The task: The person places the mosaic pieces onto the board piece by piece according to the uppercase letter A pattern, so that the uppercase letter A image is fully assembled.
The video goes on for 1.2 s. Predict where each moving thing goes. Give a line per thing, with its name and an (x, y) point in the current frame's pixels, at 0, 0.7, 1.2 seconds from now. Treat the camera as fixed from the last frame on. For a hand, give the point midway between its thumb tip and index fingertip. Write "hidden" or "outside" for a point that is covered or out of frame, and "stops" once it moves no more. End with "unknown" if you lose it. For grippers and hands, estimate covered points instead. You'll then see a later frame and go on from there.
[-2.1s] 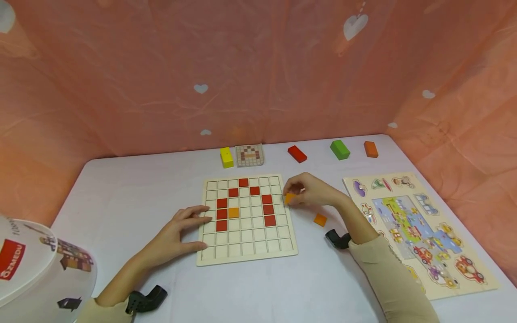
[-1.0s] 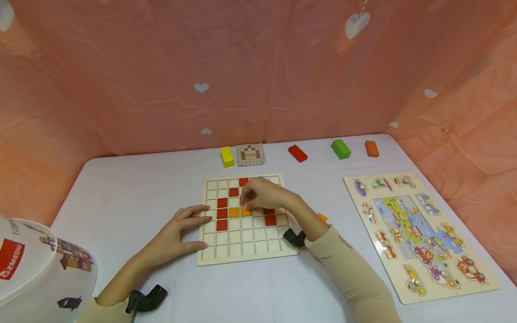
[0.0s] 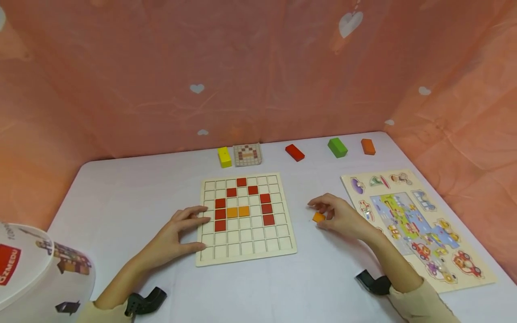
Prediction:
orange square mosaic tile: (318, 217) (298, 212) (256, 207)
right hand: (310, 215) (290, 216) (249, 203)

